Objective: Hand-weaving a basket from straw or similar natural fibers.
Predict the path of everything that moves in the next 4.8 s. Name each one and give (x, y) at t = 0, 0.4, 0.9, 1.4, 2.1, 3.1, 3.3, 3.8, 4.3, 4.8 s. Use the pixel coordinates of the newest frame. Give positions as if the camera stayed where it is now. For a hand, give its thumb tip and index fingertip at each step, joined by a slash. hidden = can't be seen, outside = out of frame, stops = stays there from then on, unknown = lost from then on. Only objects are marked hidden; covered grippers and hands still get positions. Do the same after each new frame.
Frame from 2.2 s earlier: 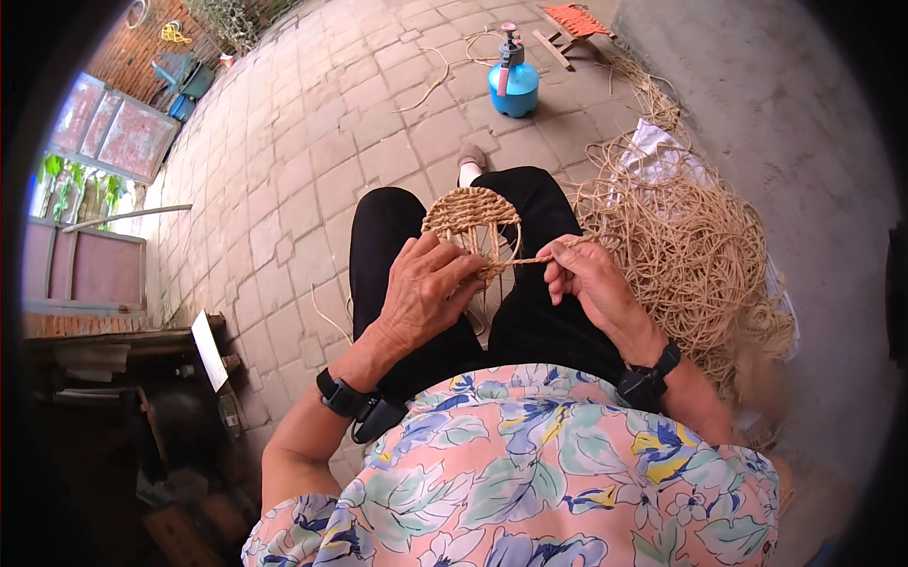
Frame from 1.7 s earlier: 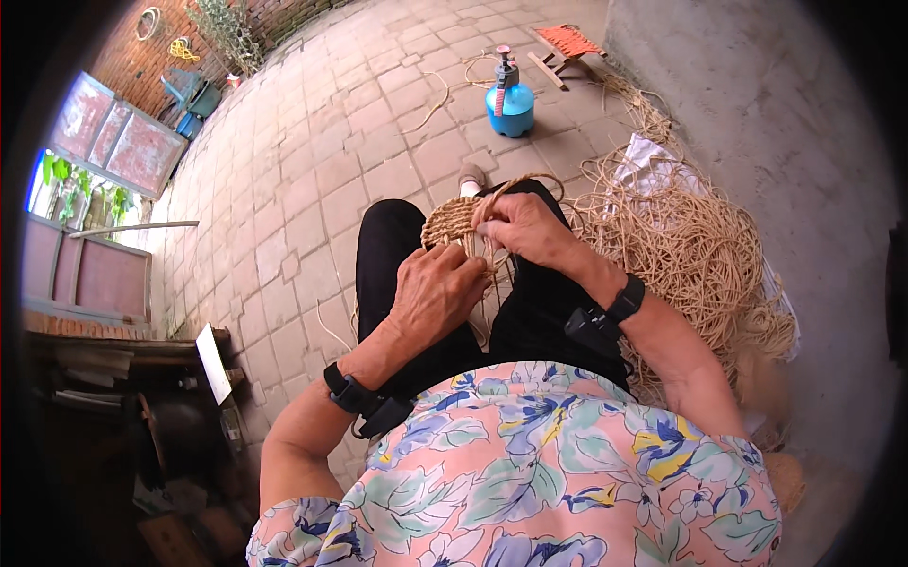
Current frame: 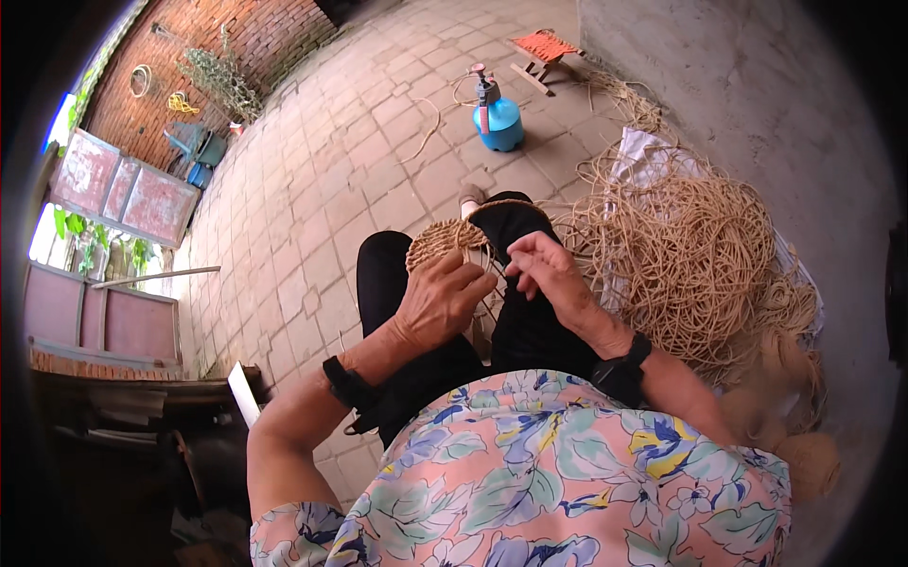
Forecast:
partly woven straw basket: (451, 255) (446, 262) (453, 259) (432, 261) (438, 262) (439, 260) (443, 256) stops
long twisted straw weaving cord: (499, 204) (505, 265) (540, 234) (552, 237) (550, 247) (543, 270) (502, 279) (501, 297) (499, 284) (491, 277)
left hand: (472, 294)/(492, 281) (500, 350)/(531, 332) (476, 298)/(467, 284) (462, 300)/(450, 287) (471, 302)/(462, 290) (470, 301)/(470, 281) (471, 299)/(472, 281) (485, 293)/(487, 275) (482, 287)/(500, 263) (484, 279)/(502, 250)
right hand: (515, 254)/(511, 251) (521, 269)/(518, 254) (628, 258)/(634, 235) (688, 240)/(700, 253) (657, 264)/(669, 276) (640, 244)/(643, 232) (520, 278)/(523, 265) (511, 306)/(516, 306) (506, 306)/(518, 305) (495, 295)/(506, 289)

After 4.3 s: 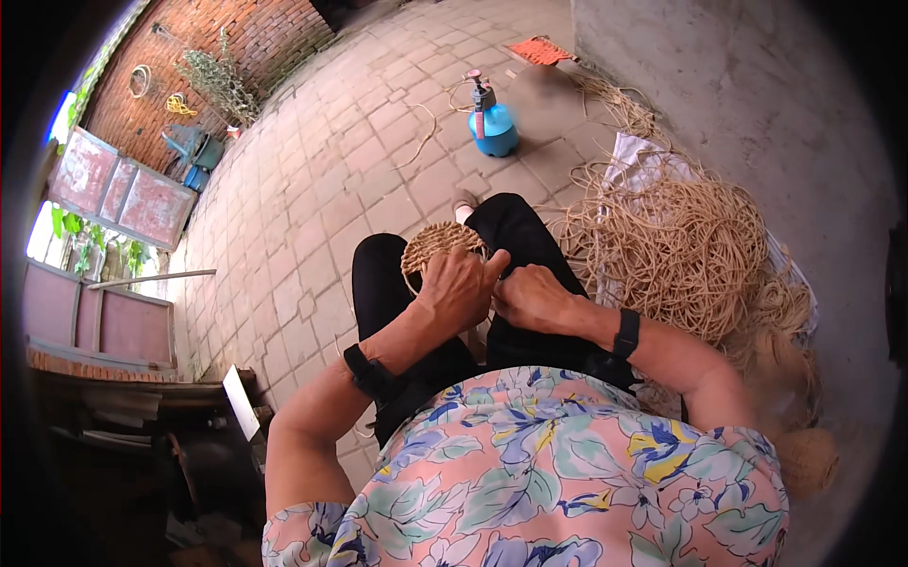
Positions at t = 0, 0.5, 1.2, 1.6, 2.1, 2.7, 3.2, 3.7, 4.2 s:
partly woven straw basket: (444, 255) (445, 256) (429, 274) (429, 274) (429, 274) (429, 274) (429, 274) (445, 254) (447, 255)
long twisted straw weaving cord: (495, 283) (488, 276) (526, 218) (428, 188) (396, 178) (504, 258) (501, 292) (493, 285) (487, 280)
left hand: (478, 286)/(496, 262) (481, 278)/(498, 249) (448, 247)/(457, 226) (335, 213)/(343, 200) (334, 208)/(346, 193) (585, 192)/(605, 202) (487, 242)/(486, 225) (479, 283)/(480, 271) (472, 265)/(496, 244)
right hand: (502, 306)/(513, 304) (491, 294)/(502, 288) (586, 199)/(595, 206) (730, 269)/(742, 283) (538, 262)/(539, 260) (527, 327)/(523, 317) (514, 295)/(524, 298) (495, 298)/(507, 300) (492, 296)/(502, 292)

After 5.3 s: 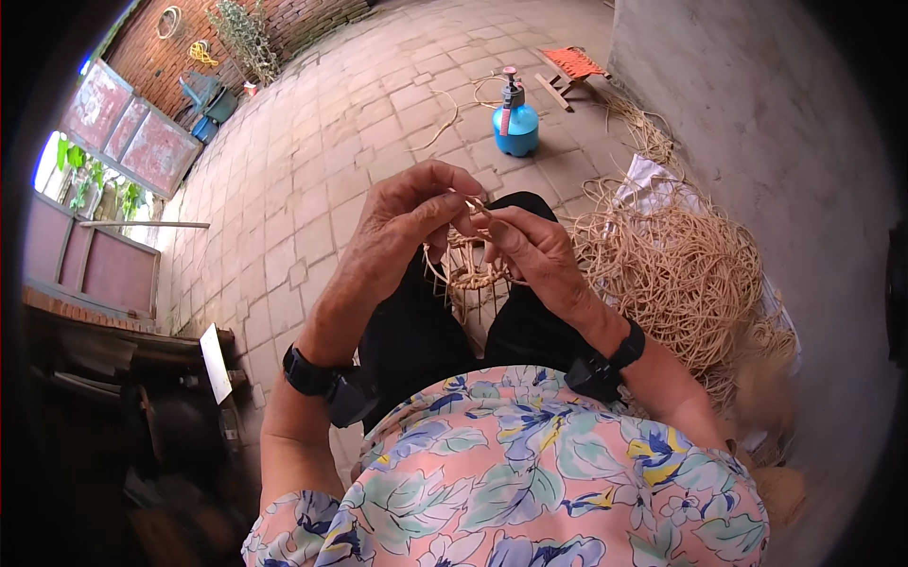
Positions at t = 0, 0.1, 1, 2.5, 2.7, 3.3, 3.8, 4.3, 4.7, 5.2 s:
long twisted straw weaving cord: (478, 207) (492, 222) (492, 248) (529, 323) (402, 265) (419, 266) (410, 264) (375, 282) (432, 270) (386, 308)
left hand: (463, 200)/(476, 191) (458, 216)/(470, 205) (472, 256)/(496, 220) (418, 264)/(414, 248) (369, 266)/(358, 272) (391, 273)/(382, 274) (377, 270)/(374, 258) (200, 326)/(198, 332) (416, 277)/(417, 274) (212, 331)/(210, 332)
right hand: (494, 227)/(476, 227) (505, 229)/(497, 228) (497, 251)/(502, 246) (540, 249)/(540, 247) (518, 313)/(532, 296) (526, 308)/(539, 300) (523, 304)/(538, 297) (529, 305)/(547, 298) (526, 297)/(548, 296) (539, 289)/(551, 294)

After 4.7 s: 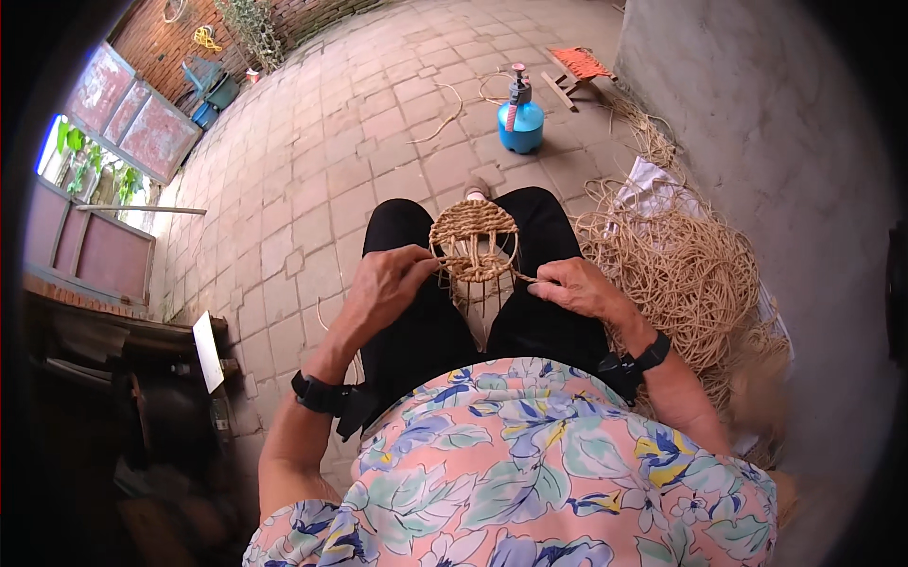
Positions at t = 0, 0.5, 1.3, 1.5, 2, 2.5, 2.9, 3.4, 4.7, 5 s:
partly woven straw basket: (474, 241) (474, 241) (479, 240) (476, 243) (489, 242) (488, 236) (490, 236) (490, 238) (502, 236) (502, 236)
long twisted straw weaving cord: (440, 261) (386, 299) (452, 279) (444, 283) (460, 284) (459, 270) (463, 268) (455, 270) (374, 317) (379, 311)
left hand: (423, 267)/(424, 264) (208, 317)/(206, 318) (444, 285)/(442, 281) (436, 290)/(434, 290) (451, 289)/(449, 290) (444, 274)/(441, 276) (451, 271)/(442, 274) (443, 272)/(436, 272) (457, 280)/(456, 266) (458, 302)/(456, 253)
right hand: (533, 291)/(554, 292) (546, 284)/(557, 290) (484, 286)/(481, 272) (493, 289)/(490, 255) (500, 285)/(482, 255) (501, 276)/(486, 255) (506, 262)/(505, 251) (492, 262)/(483, 259) (483, 272)/(480, 247) (482, 272)/(480, 245)

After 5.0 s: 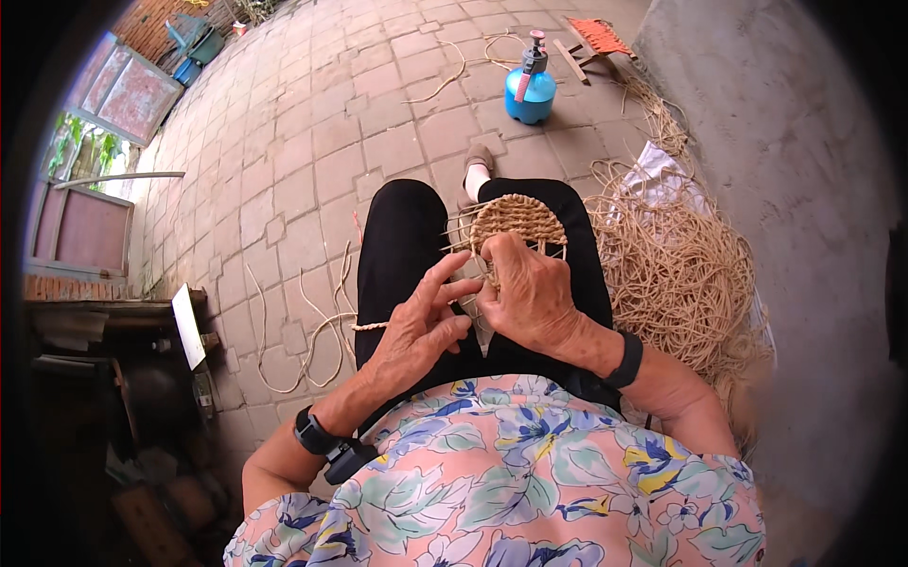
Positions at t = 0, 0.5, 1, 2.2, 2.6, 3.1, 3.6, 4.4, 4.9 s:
partly woven straw basket: (516, 240) (510, 239) (508, 242) (499, 246) (510, 246) (498, 241) (496, 241) (499, 234) (500, 235)
long twisted straw weaving cord: (375, 326) (391, 326) (396, 317) (548, 261) (554, 243) (544, 207) (518, 199) (525, 204) (529, 219)
left hand: (464, 318)/(464, 259) (477, 340)/(440, 263) (486, 336)/(450, 252) (467, 263)/(488, 242) (479, 262)/(487, 250) (505, 269)/(504, 266) (515, 297)/(510, 281) (520, 298)/(520, 279) (521, 299)/(520, 280)
right hand: (491, 281)/(493, 255) (487, 278)/(487, 252) (510, 259)/(481, 217) (565, 249)/(541, 236) (593, 251)/(574, 251) (564, 209)/(554, 205) (518, 228)/(515, 227) (530, 259)/(521, 214) (532, 262)/(523, 203)

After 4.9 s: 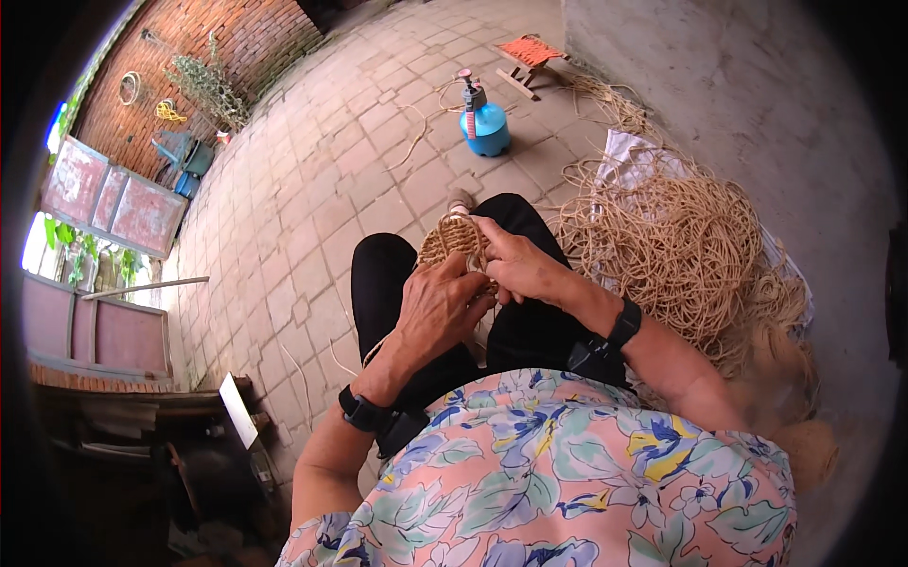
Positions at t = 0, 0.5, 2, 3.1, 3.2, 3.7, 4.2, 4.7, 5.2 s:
partly woven straw basket: (455, 254) (455, 255) (454, 262) (442, 261) (440, 261) (430, 263) (425, 260) stops
long twisted straw weaving cord: (478, 234) (492, 256) (541, 246) (507, 253) (489, 267) (523, 251) (530, 279) (488, 279) (472, 275)
left hand: (489, 303)/(482, 286) (483, 301)/(481, 282) (439, 288)/(437, 268) (441, 312)/(430, 282) (441, 310)/(429, 277) (431, 311)/(421, 271) (458, 297)/(453, 283) (460, 277)/(451, 272) (458, 267)/(483, 228)
right hand: (491, 268)/(471, 222) (504, 257)/(497, 234) (611, 241)/(613, 238) (537, 244)/(543, 235) (507, 267)/(511, 264) (640, 236)/(641, 226) (627, 226)/(633, 229) (509, 292)/(510, 286) (482, 280)/(483, 275)

